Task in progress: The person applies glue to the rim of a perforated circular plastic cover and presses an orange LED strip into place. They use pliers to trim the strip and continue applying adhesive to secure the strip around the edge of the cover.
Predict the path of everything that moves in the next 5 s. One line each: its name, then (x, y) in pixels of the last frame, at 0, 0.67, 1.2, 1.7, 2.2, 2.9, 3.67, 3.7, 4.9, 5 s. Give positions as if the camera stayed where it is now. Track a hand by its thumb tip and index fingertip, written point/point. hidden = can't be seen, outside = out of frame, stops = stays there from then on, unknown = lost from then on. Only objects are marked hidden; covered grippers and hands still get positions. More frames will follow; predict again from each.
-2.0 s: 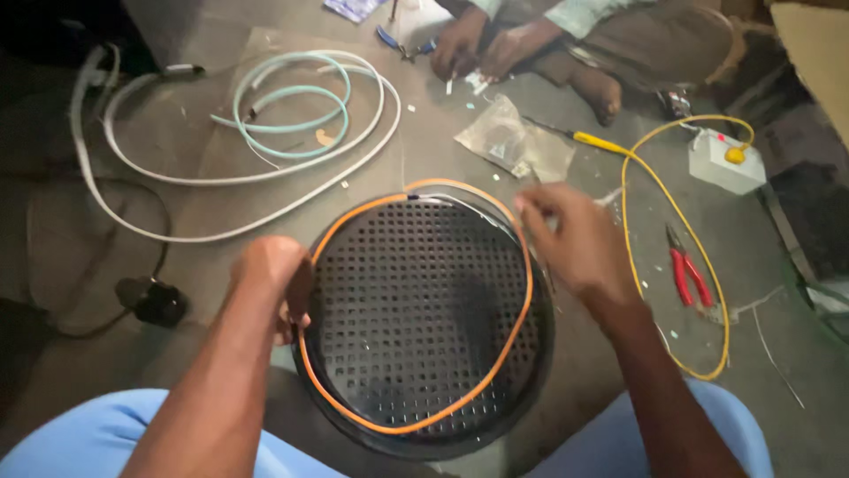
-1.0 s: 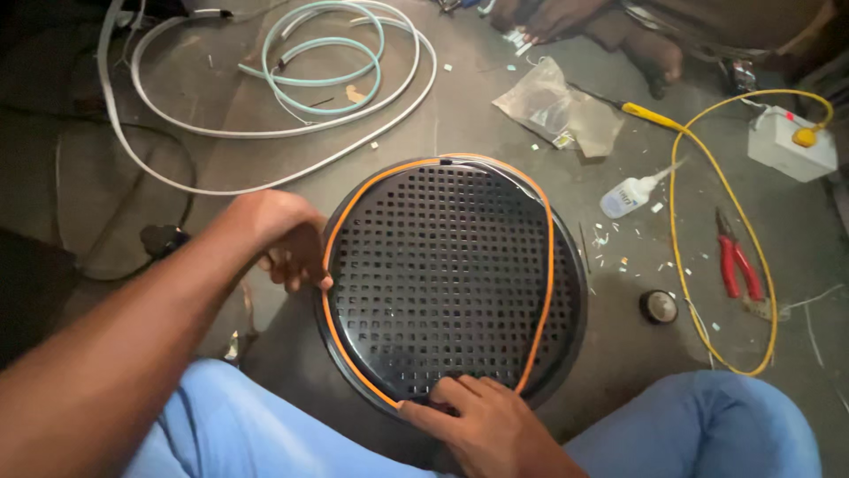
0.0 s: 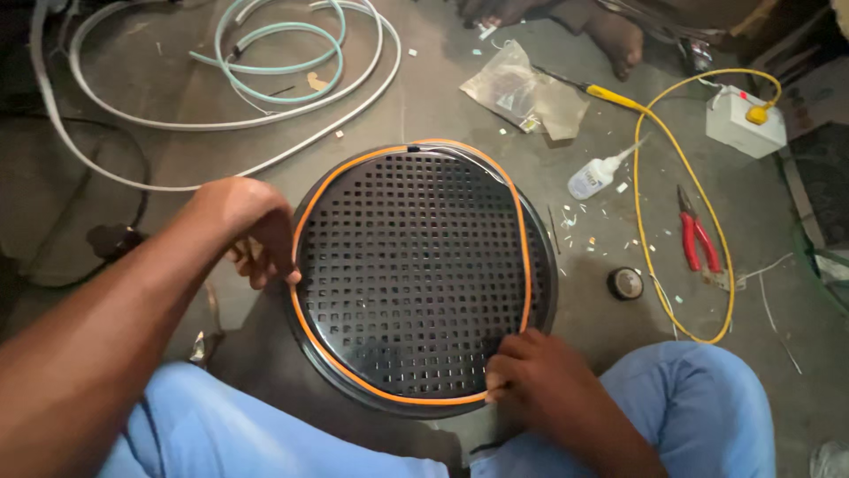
orange LED strip loop: (525, 252) (529, 261) (537, 262) (543, 259) (535, 253) (534, 242) (537, 238) (537, 237) (521, 216) (514, 207)
left hand: (297, 285)/(265, 283) (299, 284)/(272, 276) (297, 284)/(271, 277) (297, 286)/(269, 280) (291, 286)/(266, 277) (292, 286)/(268, 280) (310, 196)/(302, 192) (313, 190)/(310, 181) (323, 165)/(331, 159) (323, 166)/(332, 161)
right hand: (502, 401)/(501, 393) (489, 413)/(494, 409) (501, 402)/(503, 401) (502, 388)/(501, 381) (389, 411)/(367, 386) (368, 410)/(331, 375) (365, 361)/(375, 364) (366, 361)/(375, 363) (393, 194)/(386, 171) (386, 157)/(378, 137)

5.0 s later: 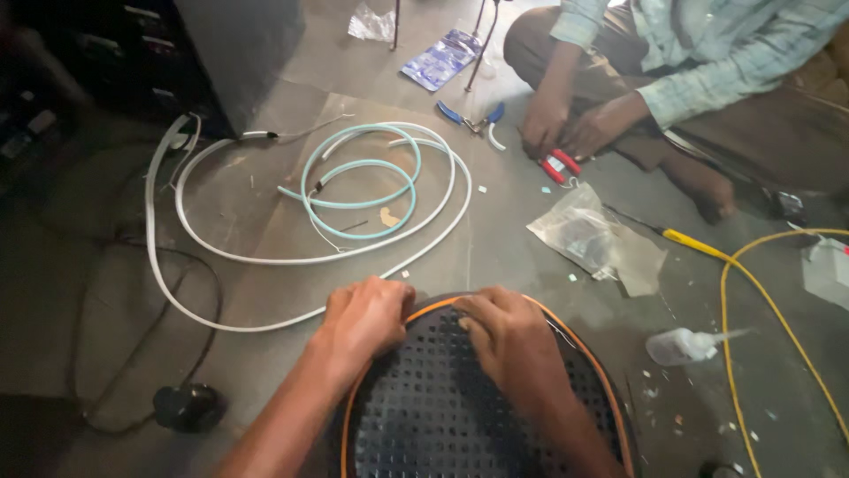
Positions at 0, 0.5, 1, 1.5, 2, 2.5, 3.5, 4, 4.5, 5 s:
orange LED strip loop: (612, 398) (599, 387) (607, 388) (613, 396) (619, 403) (606, 388) (598, 377) (533, 306) (437, 309) (430, 311)
small white glue bottle: (681, 347) (681, 347) (681, 347) (681, 347) (687, 338) (675, 323) (609, 325) (553, 333) (476, 312) (464, 305)
left hand: (396, 318)/(404, 311) (380, 321)/(384, 312) (377, 330)/(390, 316) (379, 324)/(387, 311) (384, 322)/(386, 318) (387, 315)/(395, 306) (404, 309)/(411, 307) (390, 316)/(399, 308) (385, 305)/(387, 302) (386, 305)/(389, 303)
right hand: (466, 324)/(459, 303) (451, 315)/(431, 304) (445, 328)/(418, 311) (473, 391)/(464, 347) (675, 341)/(713, 338) (674, 318)/(679, 316) (600, 335)/(612, 309) (549, 354)/(557, 316) (495, 324)/(476, 297) (490, 320)/(458, 290)

